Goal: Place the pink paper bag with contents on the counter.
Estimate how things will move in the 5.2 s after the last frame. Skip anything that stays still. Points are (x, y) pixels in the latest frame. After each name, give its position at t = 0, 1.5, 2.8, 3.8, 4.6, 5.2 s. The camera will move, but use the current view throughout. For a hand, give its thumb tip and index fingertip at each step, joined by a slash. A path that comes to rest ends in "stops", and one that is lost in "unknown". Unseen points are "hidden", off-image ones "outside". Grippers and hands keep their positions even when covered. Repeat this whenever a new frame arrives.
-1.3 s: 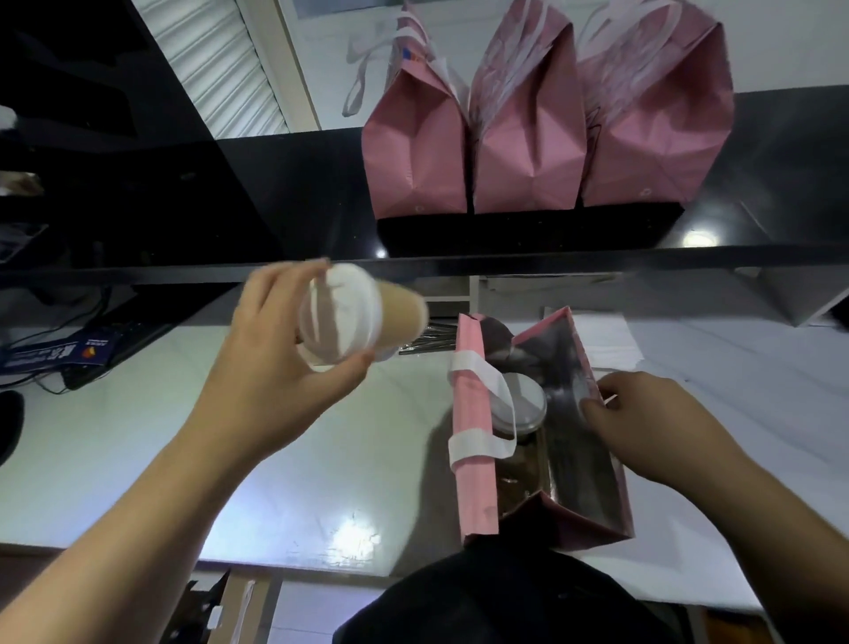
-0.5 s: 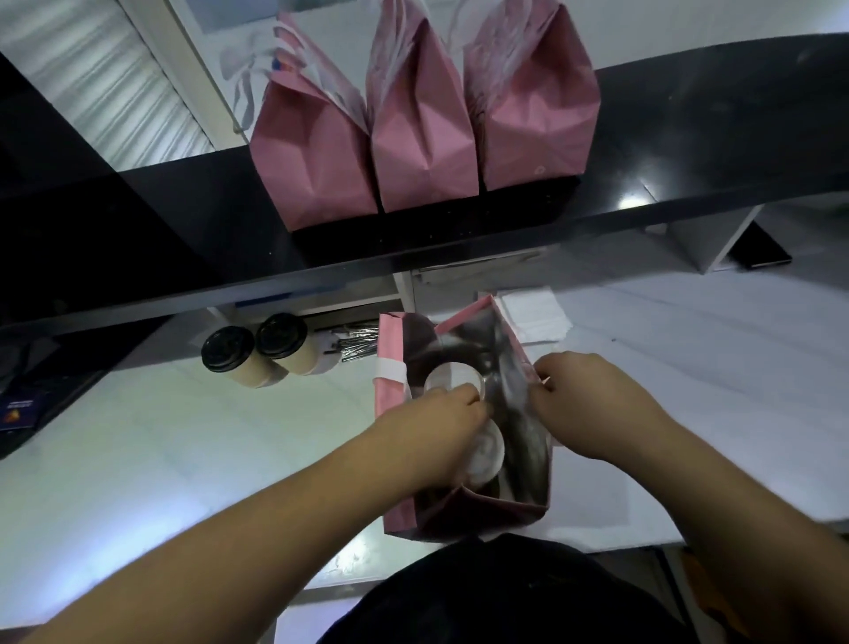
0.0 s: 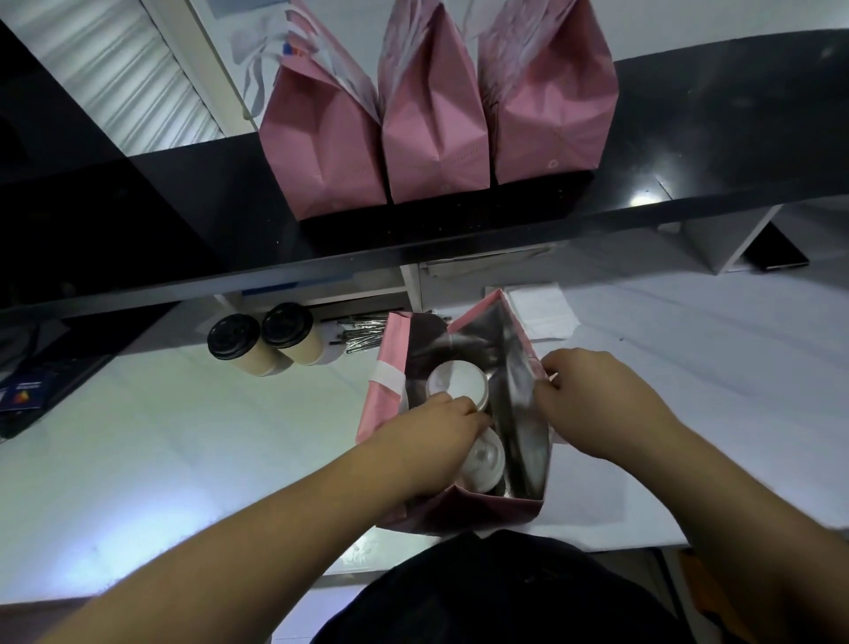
pink paper bag with white handles: (462, 418) (499, 388) (503, 387) (501, 385) (493, 393) (483, 379)
paper cup with white lid: (480, 459) (458, 400) stops
wrapped black straws: hidden (389, 328) (405, 333) (406, 355) (499, 311) (474, 462)
left hand: (447, 447)/(487, 414) (367, 342)/(380, 336) (378, 352)/(380, 356) (388, 363)/(397, 367) (512, 327)/(512, 324) (436, 336)/(454, 317)
right hand: (549, 376)/(557, 400) (546, 360)/(549, 379) (555, 356)/(561, 379) (551, 356)/(555, 377) (539, 335)/(558, 371) (534, 338)/(557, 342)

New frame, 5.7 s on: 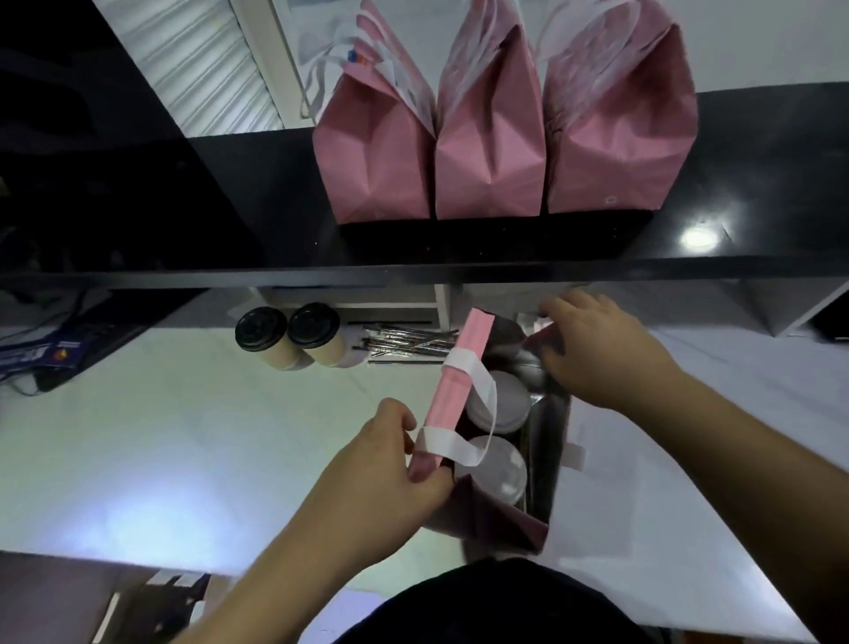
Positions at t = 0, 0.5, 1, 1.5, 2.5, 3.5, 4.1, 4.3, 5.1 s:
pink paper bag with white handles: (494, 436) (493, 423) (503, 442) (501, 425) (500, 421) (493, 418) (496, 432) (497, 438) (500, 458)
white paper napkin: (581, 345) (581, 345) (581, 345) (560, 355) (607, 322) (485, 456) (505, 450) (505, 450) hidden
left hand: (451, 466)/(417, 436) (422, 350)/(431, 354) (446, 360)/(463, 361) (451, 343)/(463, 348) (446, 334)/(455, 339) (447, 326)/(463, 330) (445, 347)/(453, 334) (436, 355)/(444, 320) (412, 431)/(434, 409)
right hand: (540, 344)/(542, 317) (595, 376)/(606, 408) (610, 420)/(602, 458) (568, 352)/(567, 336) (626, 291)/(624, 293) (499, 459)/(489, 449) (590, 434)/(580, 439) (610, 484)/(601, 440) (580, 446)/(567, 431)

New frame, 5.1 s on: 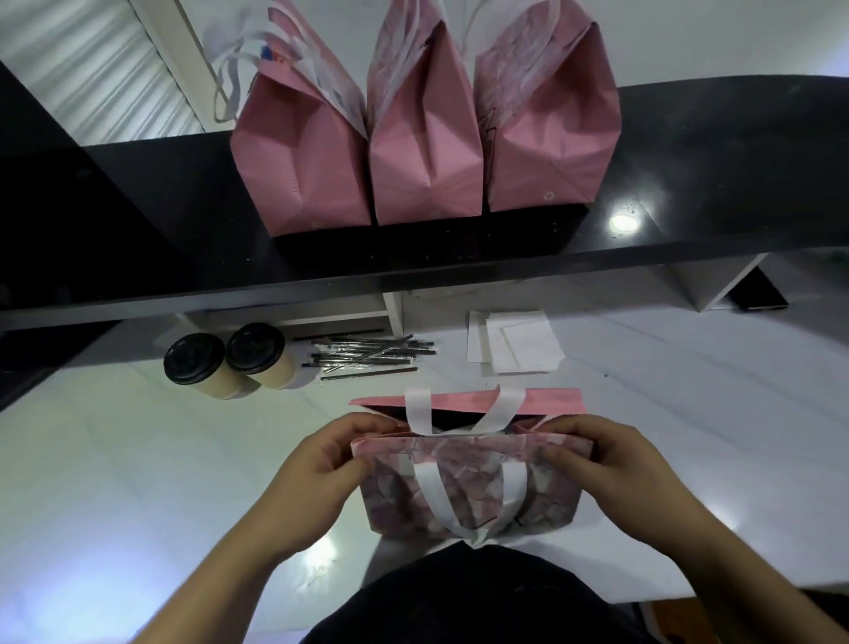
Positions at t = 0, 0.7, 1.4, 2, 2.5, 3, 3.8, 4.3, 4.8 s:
pink paper bag with white handles: (468, 471) (468, 466) (469, 466) (472, 466) (471, 467) (473, 471) (471, 467) (476, 465) (517, 457)
left hand: (374, 456)/(395, 429) (382, 419)/(395, 392) (421, 429)/(407, 381) (381, 438)/(399, 429) (430, 407)/(429, 399) (453, 417)/(454, 412) (386, 416)/(398, 405) (392, 402)/(416, 395) (431, 355)/(438, 327)
right hand: (544, 447)/(531, 435) (548, 425)/(541, 402) (553, 428)/(538, 398) (555, 433)/(551, 421) (511, 411)/(506, 403) (505, 414)/(500, 423) (569, 436)/(564, 431) (530, 457)/(522, 398) (606, 411)/(590, 421)

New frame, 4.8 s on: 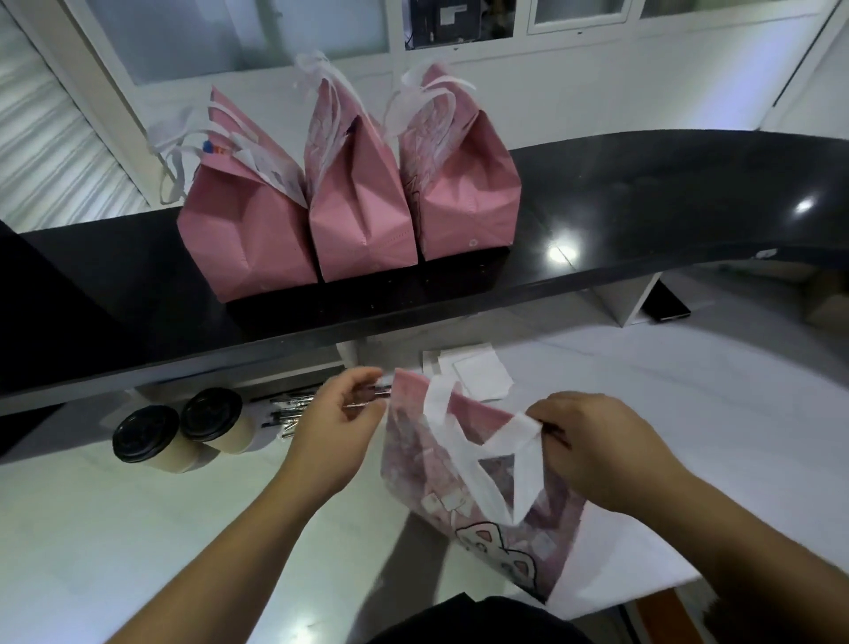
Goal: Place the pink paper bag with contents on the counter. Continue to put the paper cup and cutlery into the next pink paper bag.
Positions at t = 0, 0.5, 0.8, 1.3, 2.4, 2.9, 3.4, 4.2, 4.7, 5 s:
pink paper bag with white handles: (480, 485) (646, 286) (661, 199) (589, 146) (567, 165) stops
left hand: (382, 395)/(384, 369) (566, 313)/(570, 284) (610, 261)/(605, 228) (595, 205)/(569, 170) (564, 253)/(535, 218) (634, 432)/(621, 371) outside unknown
right hand: (537, 424)/(527, 435) (759, 191)/(767, 236) (734, 85)/(740, 120) (631, 68)/(633, 75) (612, 197)/(620, 180) (710, 447)/(744, 419) outside unknown

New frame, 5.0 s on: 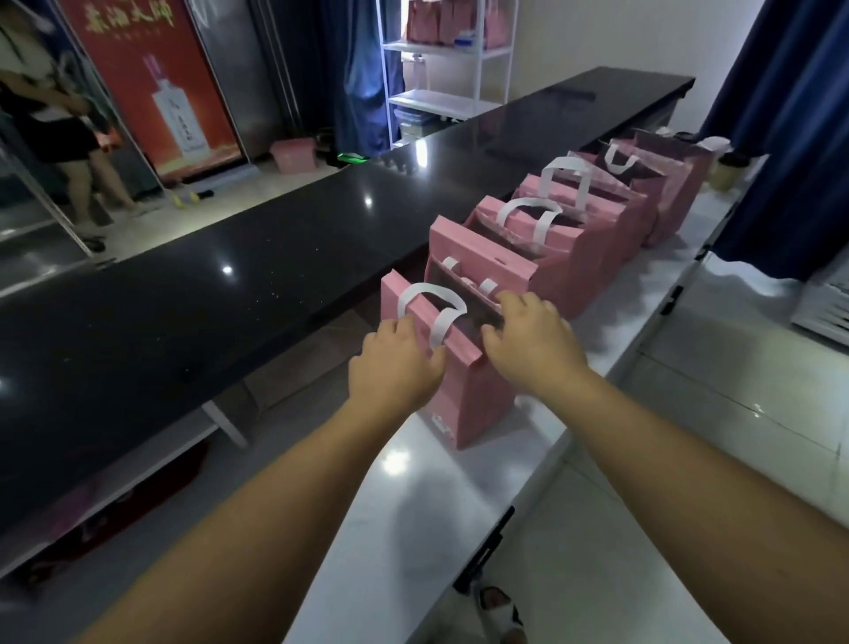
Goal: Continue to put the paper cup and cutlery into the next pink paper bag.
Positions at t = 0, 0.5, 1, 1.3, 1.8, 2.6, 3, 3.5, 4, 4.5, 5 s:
pink paper bag with white handles: (451, 361) (458, 361) (431, 380) (349, 470) outside hidden hidden hidden hidden hidden hidden
left hand: (444, 343)/(410, 325) (447, 322)/(417, 304) (371, 360)/(379, 361) (256, 505)/(281, 503) unknown
right hand: (489, 327)/(501, 308) (482, 297)/(484, 290) (457, 309)/(456, 313) (359, 403)/(363, 408) outside unknown

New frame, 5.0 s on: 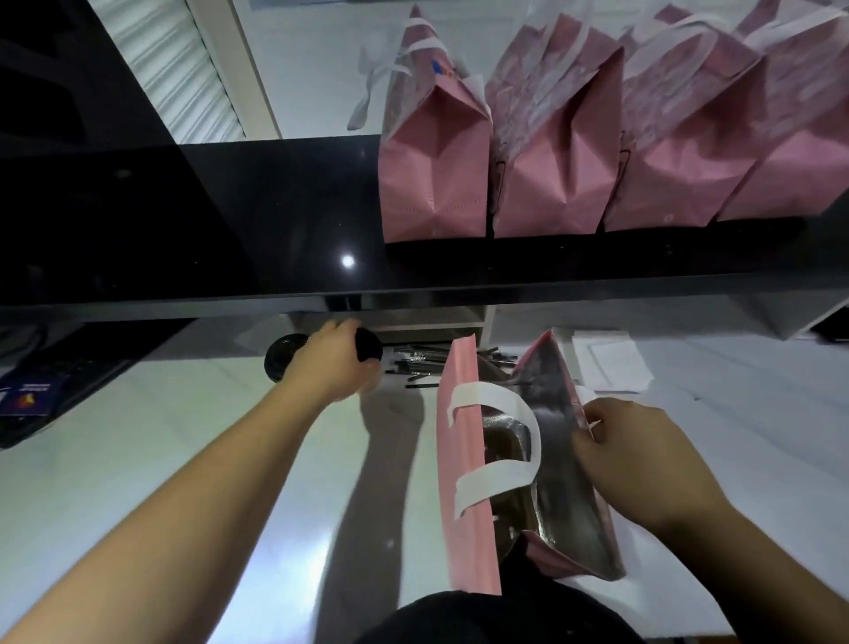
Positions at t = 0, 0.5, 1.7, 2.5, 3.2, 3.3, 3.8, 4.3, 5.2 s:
pink paper bag with white handles: (520, 465) (523, 459) (541, 480) (532, 467) (534, 464) (532, 463) (530, 458) (531, 459) (545, 459)
paper cup with black lid: (362, 356) (377, 353) (528, 427) (531, 437) (522, 431) stops
paper cup with black lid: (281, 359) (281, 359) (281, 359) (281, 359) (293, 359) (295, 359) (303, 360) (347, 359) (549, 500)
left hand: (372, 361)/(360, 334) (392, 377)/(368, 325) (515, 445)/(522, 385) (518, 446)/(524, 394) (384, 328)/(373, 303) (353, 350)/(332, 327) (318, 369)/(295, 333) (357, 391)/(346, 323) (539, 513)/(588, 447)
right hand: (572, 413)/(587, 449) (570, 416)/(579, 441) (605, 429)/(618, 448) (605, 431)/(605, 444) (590, 427)/(608, 461) (584, 423)/(599, 456) (583, 421)/(595, 446) (575, 419)/(589, 450) (605, 431)/(622, 458)

